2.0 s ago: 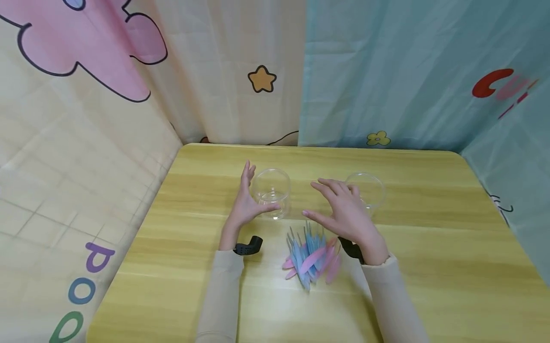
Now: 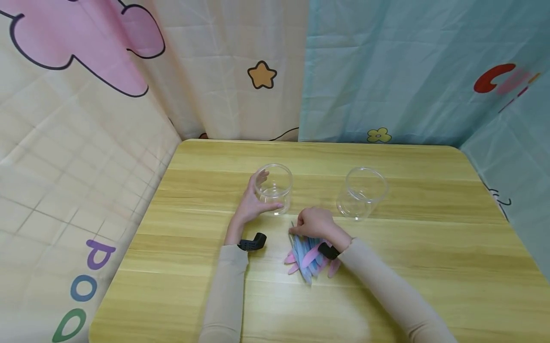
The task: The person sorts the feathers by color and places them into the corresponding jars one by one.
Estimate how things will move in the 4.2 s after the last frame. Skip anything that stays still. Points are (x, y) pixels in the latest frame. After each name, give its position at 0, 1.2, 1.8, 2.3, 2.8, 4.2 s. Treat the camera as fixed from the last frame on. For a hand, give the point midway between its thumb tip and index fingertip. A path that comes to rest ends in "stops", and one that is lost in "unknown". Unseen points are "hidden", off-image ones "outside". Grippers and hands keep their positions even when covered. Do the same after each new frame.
light blue feather: (299, 248) (305, 244) (292, 197) (281, 174) (274, 196) (274, 196)
right hand: (294, 234) (297, 225) (295, 176) (291, 150) (293, 163) (311, 229)

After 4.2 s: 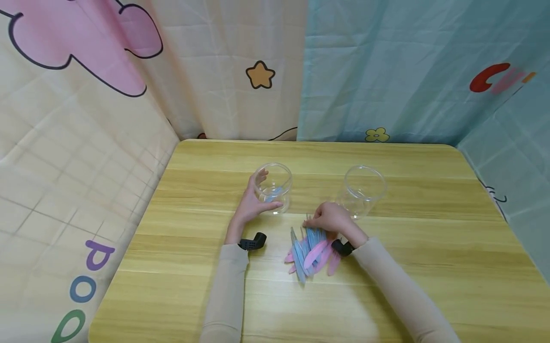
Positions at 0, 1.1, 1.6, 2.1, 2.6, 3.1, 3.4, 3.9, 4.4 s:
light blue feather: (312, 236) (310, 237) (308, 228) (305, 212) (293, 188) (280, 176) (279, 178) (277, 191) (277, 191)
right hand: (310, 228) (306, 224) (301, 210) (301, 191) (294, 168) (284, 154) (280, 162) (280, 167) (292, 178)

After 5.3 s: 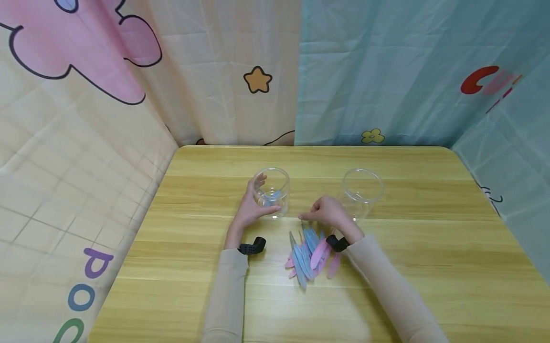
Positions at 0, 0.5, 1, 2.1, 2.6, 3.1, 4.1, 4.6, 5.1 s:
light blue feather: (309, 239) (309, 238) (309, 238) (301, 216) (287, 193) (280, 174) (275, 193) stops
right hand: (308, 220) (306, 226) (304, 227) (297, 197) (292, 170) (290, 155) (298, 208) (307, 224) (303, 230)

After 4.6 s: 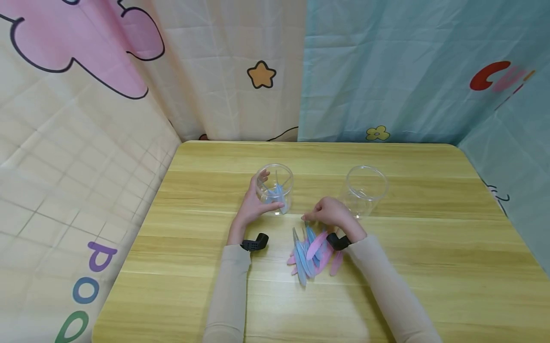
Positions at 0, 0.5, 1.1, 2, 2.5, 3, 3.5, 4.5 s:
light blue feather: (311, 235) (311, 235) (309, 236) (312, 230) (299, 193) (284, 173) (277, 194) (277, 194)
right hand: (310, 222) (306, 228) (304, 230) (302, 213) (297, 176) (289, 155) (289, 164) (323, 224)

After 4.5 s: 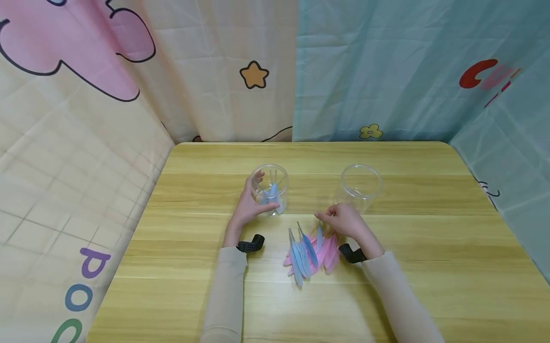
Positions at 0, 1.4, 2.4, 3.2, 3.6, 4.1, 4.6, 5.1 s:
light blue feather: (320, 237) (320, 234) (307, 200) (281, 172) (276, 186) (273, 194) stops
right hand: (320, 221) (314, 227) (302, 183) (280, 156) (273, 167) (285, 184) (296, 217) (297, 235)

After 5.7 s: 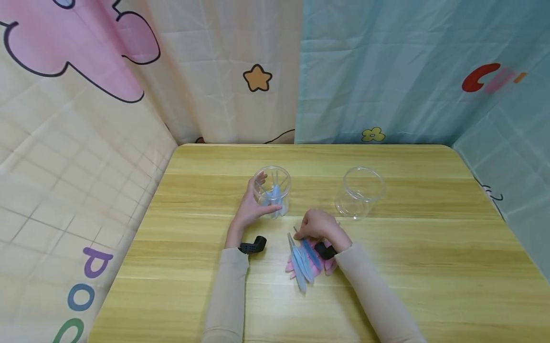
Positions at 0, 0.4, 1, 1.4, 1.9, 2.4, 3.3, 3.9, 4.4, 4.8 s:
darker blue feather: (310, 252) (311, 252) (311, 244) (301, 225) (289, 185) (281, 180) (276, 193) stops
right hand: (299, 239) (298, 238) (300, 229) (296, 206) (297, 168) (289, 164) (297, 222) (298, 244) stops

